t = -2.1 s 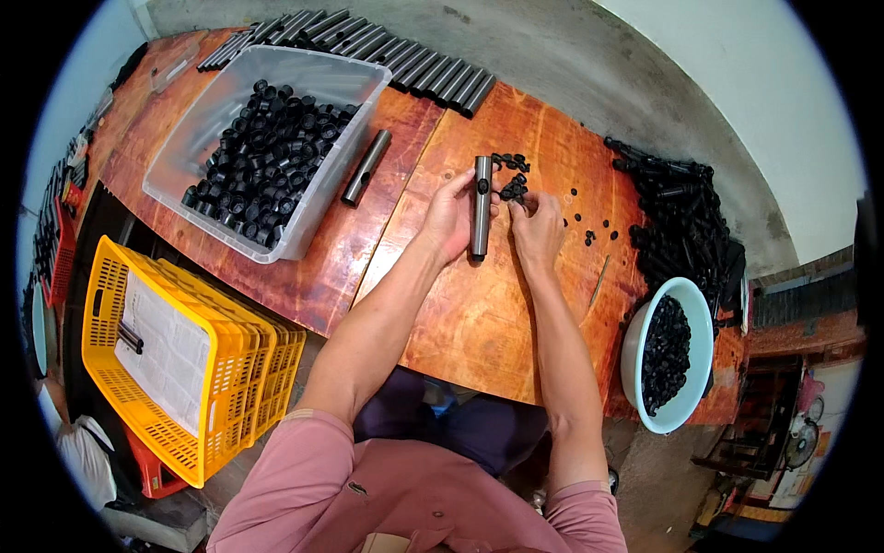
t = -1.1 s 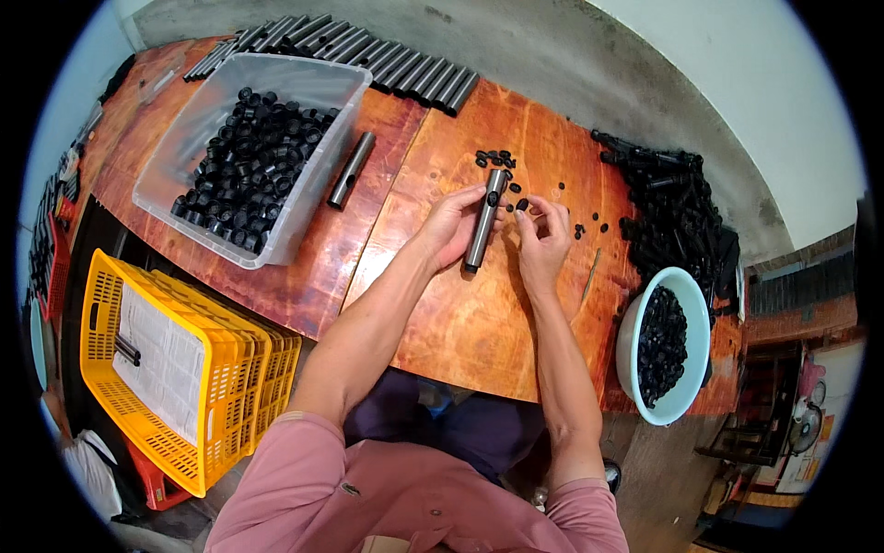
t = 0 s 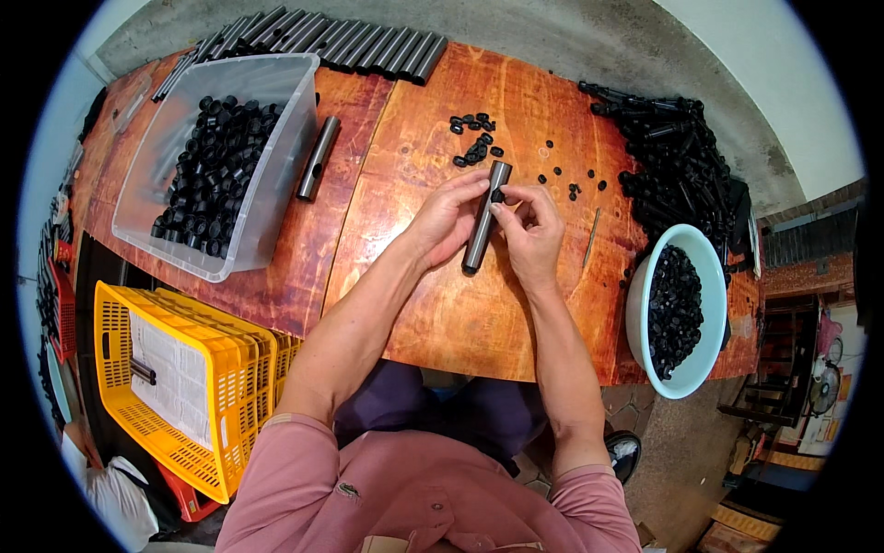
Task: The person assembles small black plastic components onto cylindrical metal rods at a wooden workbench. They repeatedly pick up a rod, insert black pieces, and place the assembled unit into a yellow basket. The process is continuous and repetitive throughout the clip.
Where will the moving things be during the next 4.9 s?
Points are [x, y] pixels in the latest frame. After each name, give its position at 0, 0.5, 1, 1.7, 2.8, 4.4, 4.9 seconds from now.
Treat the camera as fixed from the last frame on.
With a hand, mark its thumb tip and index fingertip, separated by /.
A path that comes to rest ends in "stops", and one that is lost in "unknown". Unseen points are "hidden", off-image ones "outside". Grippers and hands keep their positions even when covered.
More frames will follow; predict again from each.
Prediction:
metal tube with side hole: [486, 217] [484, 221] [478, 220] [491, 233] [456, 237] [450, 251] [454, 256]
small black oval button: [497, 196] hidden hidden [508, 211] hidden hidden hidden
left hand: [484, 177]/[500, 171] [497, 192]/[506, 181] [486, 183]/[493, 170] [508, 214]/[514, 184] [456, 250]/[465, 220] [454, 267]/[453, 239] [454, 274]/[456, 246]
right hand: [495, 209]/[504, 191] [490, 210]/[501, 189] [506, 198]/[513, 182] [516, 195]/[520, 178] [479, 237]/[475, 226] [452, 172]/[475, 151] [453, 177]/[477, 154]

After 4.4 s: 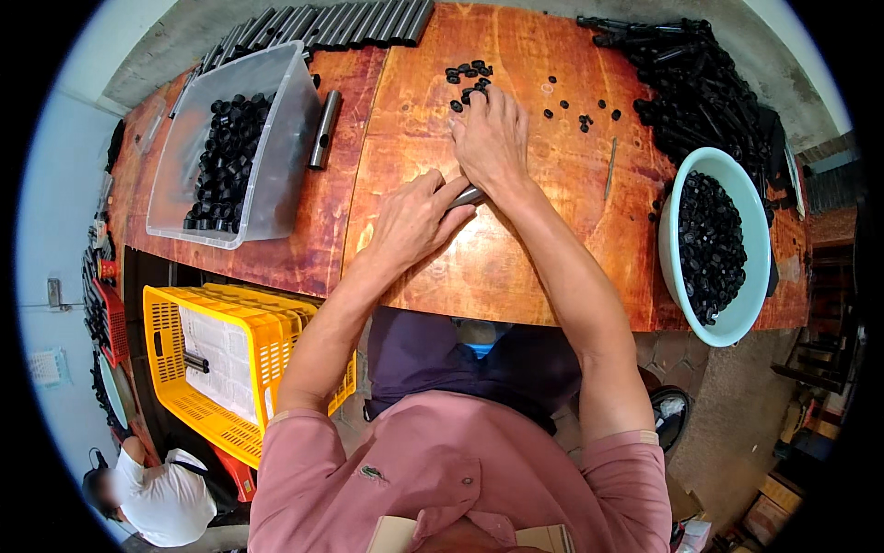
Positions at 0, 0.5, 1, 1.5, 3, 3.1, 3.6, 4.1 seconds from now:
metal tube with side hole: [463, 198] [469, 205] [416, 205] [353, 319] [275, 328] stops
left hand: [469, 213]/[463, 186] [470, 221]/[469, 193] [399, 185]/[429, 184] [340, 324]/[353, 320] [283, 329]/[285, 337] [283, 328]/[286, 336] [291, 335]/[295, 343] [291, 337]/[296, 343]
right hand: [456, 122]/[476, 98] [457, 126]/[477, 101] [518, 110]/[525, 104] [532, 100]/[538, 92] [541, 103]/[545, 98] stops

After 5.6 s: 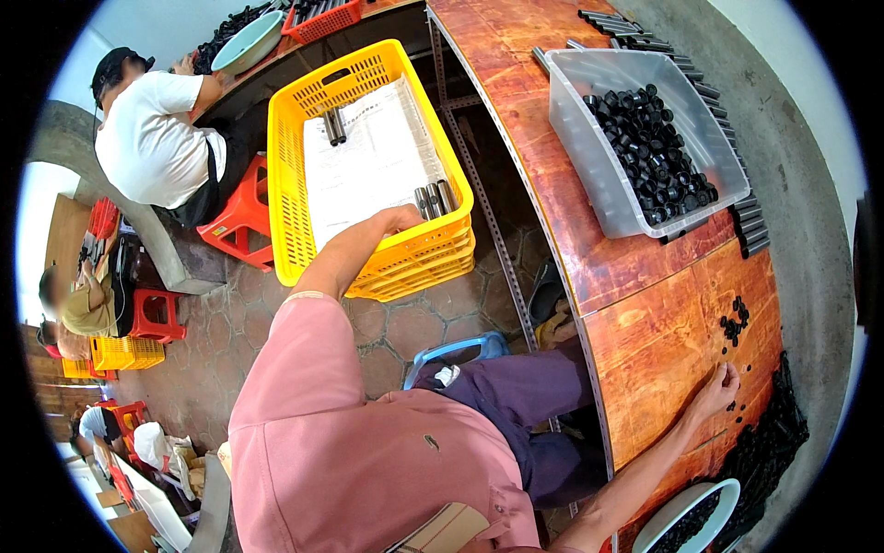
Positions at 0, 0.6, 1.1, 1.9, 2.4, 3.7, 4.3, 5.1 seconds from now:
metal tube with side hole: [423, 203] [423, 201] [461, 210] hidden hidden hidden hidden hidden
metal tube with side hole: [681, 230] [681, 230] [681, 230] [699, 241] [711, 297] [711, 316] [708, 318] [707, 331]
left hand: [433, 229]/[419, 233] [431, 222]/[415, 230] [509, 117]/[510, 115] [688, 239]/[698, 223] [726, 270]/[734, 280] [725, 293]/[725, 314] [722, 298]/[723, 307] [731, 311]/[728, 337]
right hand: [726, 364]/[727, 362] [725, 364]/[726, 364] [719, 362]/[719, 362] [715, 354]/[715, 351] [715, 356]/[714, 352] [746, 418]/[748, 419] [764, 444]/[768, 443] [737, 387]/[743, 376]

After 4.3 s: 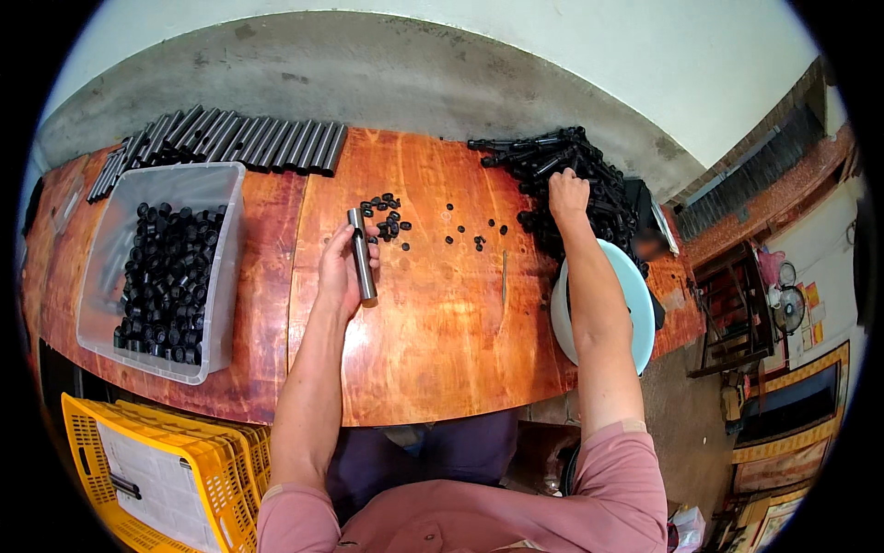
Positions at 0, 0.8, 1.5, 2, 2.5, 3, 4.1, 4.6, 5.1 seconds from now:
metal tube with side hole: [362, 254] [367, 272] [386, 283] [368, 264] [306, 242] [311, 242] [337, 232] [337, 232] [373, 202]
long black plastic insert: hidden [405, 251] [417, 267] [405, 246] [375, 291] [374, 293] [378, 290] [378, 291] [401, 275]
left hand: [351, 227]/[364, 226] [363, 230]/[391, 239] [416, 263]/[412, 252] [358, 228]/[376, 227] [275, 226]/[296, 215] [279, 221]/[297, 213] [317, 220]/[340, 210] [323, 223]/[345, 216] [402, 249]/[397, 230]
right hand: [557, 185]/[559, 179] [451, 246]/[445, 230] [441, 250]/[429, 240] [414, 276]/[414, 272] [392, 308]/[393, 293] [389, 308]/[390, 294] [382, 304]/[386, 299] [381, 303]/[385, 298] [395, 284]/[400, 274]

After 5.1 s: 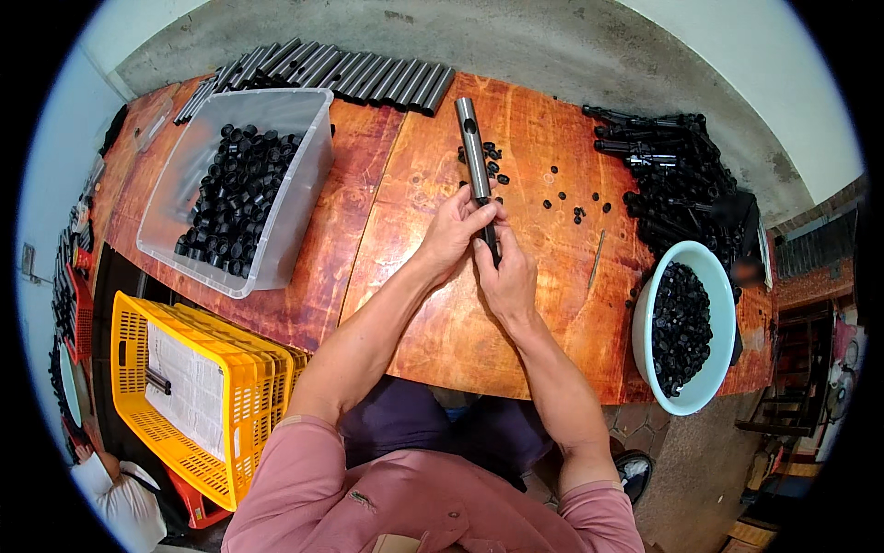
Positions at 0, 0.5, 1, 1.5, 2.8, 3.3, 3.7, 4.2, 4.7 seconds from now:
metal tube with side hole: [472, 148] [551, 206] [558, 209] [555, 209] [408, 194] [416, 200] [452, 218] [445, 205] [433, 201]
long black plastic insert: [489, 232] [512, 286] [508, 279] [503, 275] [448, 250] [459, 258] [474, 274] [480, 256] [472, 247]
left hand: [494, 204]/[494, 183] [533, 256]/[542, 255] [526, 247]/[538, 254] [520, 248]/[531, 261] [360, 158]/[394, 160] [375, 165]/[408, 169] [407, 174]/[441, 182] [416, 166]/[428, 174] [400, 163]/[418, 161]
right hand: [480, 240]/[489, 231] [558, 212]/[541, 199] [556, 213]/[544, 206] [553, 212]/[542, 211] [458, 265]/[462, 237] [472, 278]/[502, 221] [485, 255]/[512, 205] [502, 234]/[500, 225] [462, 256]/[472, 239]

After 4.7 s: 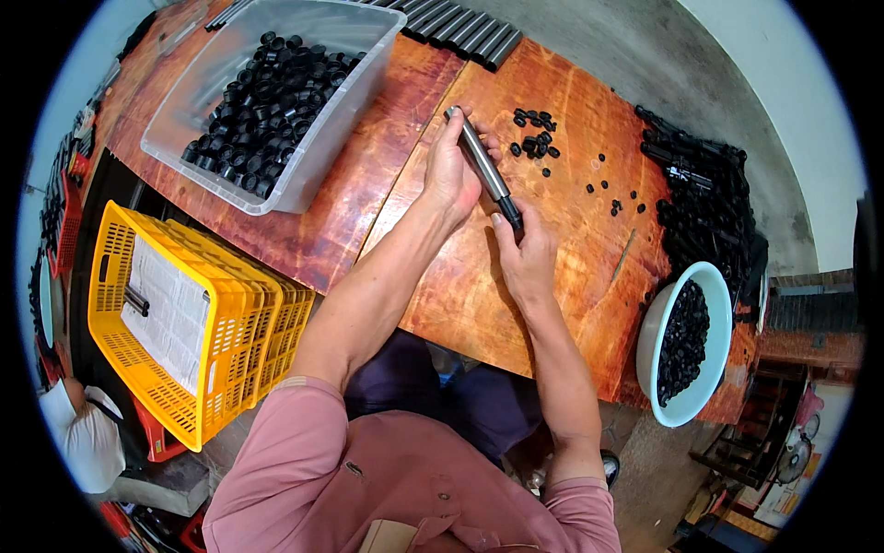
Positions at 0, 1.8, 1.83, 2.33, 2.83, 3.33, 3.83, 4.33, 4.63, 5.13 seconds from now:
metal tube with side hole: [479, 155] [522, 207] [522, 207] [525, 211] [527, 203] [505, 190] [527, 181] [523, 195] [531, 179] [520, 172]
long black plastic insert: [510, 212] [528, 263] [528, 263] [529, 265] [532, 259] [507, 246] hidden hidden hidden hidden
left hand: [455, 108]/[473, 112] [515, 151]/[522, 167] [515, 151]/[522, 167] [520, 156]/[526, 174] [513, 151]/[528, 168] [489, 137]/[517, 151] [515, 139]/[556, 146] [520, 155]/[547, 176] [499, 133]/[518, 133] [328, 47]/[335, 33]
right hand: [498, 218]/[510, 203] [586, 211]/[554, 194] [586, 211]/[554, 194] [586, 212]/[555, 196] [590, 208]/[562, 190] [585, 206]/[559, 191] [509, 214]/[544, 192] [506, 215]/[544, 187] [511, 205]/[533, 184] [507, 200]/[525, 180]

